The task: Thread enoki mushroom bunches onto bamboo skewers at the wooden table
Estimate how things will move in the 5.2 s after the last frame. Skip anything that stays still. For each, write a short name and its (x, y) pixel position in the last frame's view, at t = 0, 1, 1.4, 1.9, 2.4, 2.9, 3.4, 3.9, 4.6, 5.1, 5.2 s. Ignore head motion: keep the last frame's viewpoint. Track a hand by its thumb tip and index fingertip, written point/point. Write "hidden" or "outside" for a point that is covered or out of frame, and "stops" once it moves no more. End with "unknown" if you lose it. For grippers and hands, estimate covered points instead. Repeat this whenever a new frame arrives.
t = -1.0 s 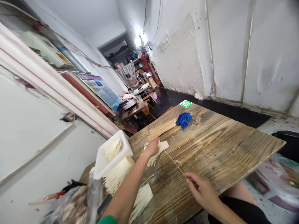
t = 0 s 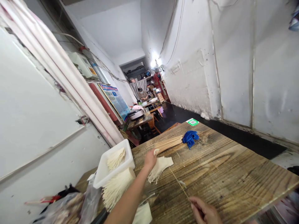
enoki mushroom bunch: (155, 152) (125, 190) (132, 223) (134, 219) (134, 219) (132, 219) (133, 215) (133, 217) (132, 218) (130, 217) (130, 217)
bamboo skewer: (181, 186) (177, 173) (176, 188) (182, 195) (183, 197) (187, 196) (189, 197) (195, 196) (183, 193) (179, 193) (178, 193)
left hand: (156, 152)/(158, 151) (121, 177)/(126, 169) (130, 198)/(136, 188) (133, 201)/(137, 195) (134, 201)/(137, 195) (132, 201)/(136, 196) (133, 199)/(137, 195) (137, 202)/(143, 196) (142, 203)/(149, 195) (142, 202)/(149, 194) (141, 202)/(149, 192)
right hand: (193, 206)/(187, 202) (170, 174)/(159, 171) (175, 197)/(153, 188) (178, 214)/(161, 195) (177, 205)/(162, 197) (182, 207)/(165, 196) (182, 205)/(166, 195) (193, 204)/(171, 195) (183, 195)/(167, 194) (181, 193)/(163, 193) (180, 191)/(163, 192)

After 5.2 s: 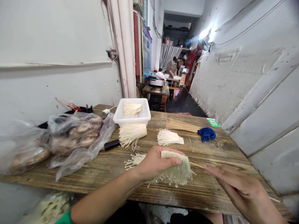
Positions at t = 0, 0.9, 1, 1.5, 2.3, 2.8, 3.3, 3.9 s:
enoki mushroom bunch: (178, 168) (181, 166) (182, 168) (181, 169) (189, 175) (192, 178) (190, 180) (189, 184)
bamboo skewer: (222, 176) (224, 175) (222, 175) (216, 171) (225, 176) (225, 179) (222, 178) (219, 182)
left hand: (184, 163)/(186, 158) (184, 161)/(186, 156) (185, 162)/(186, 157) (185, 165)/(186, 156) (184, 168)/(186, 163) (189, 171)/(191, 168) (189, 171)/(190, 167) (189, 174)/(190, 168)
right hand: (221, 176)/(204, 166) (222, 176)/(206, 167) (220, 176)/(204, 167) (213, 173)/(198, 165) (228, 178)/(208, 170) (228, 183)/(209, 175) (224, 182)/(206, 173) (220, 183)/(202, 174)

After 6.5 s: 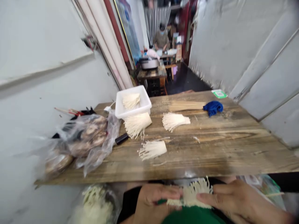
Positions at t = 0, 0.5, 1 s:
enoki mushroom bunch: (194, 194) (188, 196) (183, 198)

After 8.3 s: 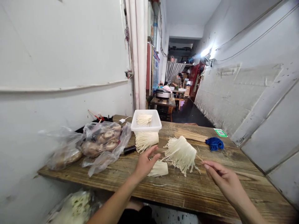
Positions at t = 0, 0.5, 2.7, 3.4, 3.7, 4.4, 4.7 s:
enoki mushroom bunch: (181, 154) (170, 147) hidden hidden hidden hidden hidden
bamboo skewer: (200, 159) (185, 149) hidden hidden hidden hidden hidden
bamboo skewer: hidden hidden hidden hidden (214, 161) (207, 172) (207, 173)
right hand: (204, 166)/(199, 164) (188, 151)/(185, 152) (190, 138)/(192, 137) (176, 132)/(176, 132) (213, 156)/(208, 162) (207, 164)/(205, 168) (207, 164)/(205, 168)

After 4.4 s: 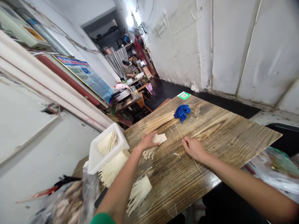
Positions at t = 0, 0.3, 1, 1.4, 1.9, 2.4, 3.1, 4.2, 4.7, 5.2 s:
enoki mushroom bunch: (156, 142) (154, 142) (117, 154) (109, 187) outside outside outside outside outside outside
bamboo skewer: (187, 148) (188, 148) (175, 136) (166, 155) (163, 178) (161, 183) (162, 185) (161, 183) (164, 187) (169, 201)
left hand: (158, 144)/(157, 131) (154, 143)/(155, 131) (113, 145)/(116, 139) (112, 166)/(117, 158) (104, 195)/(110, 185) (103, 199)/(109, 190) (109, 197)/(114, 190) (118, 205)/(123, 194) (118, 209)/(126, 194) (127, 221)/(135, 203)
right hand: (183, 141)/(185, 145) (184, 141)/(185, 145) (174, 138)/(170, 133) (155, 158)/(148, 156) (161, 180)/(146, 176) (159, 184)/(143, 180) (160, 189)/(145, 182) (176, 185)/(154, 184) (180, 185)/(153, 187) (174, 198)/(151, 199)

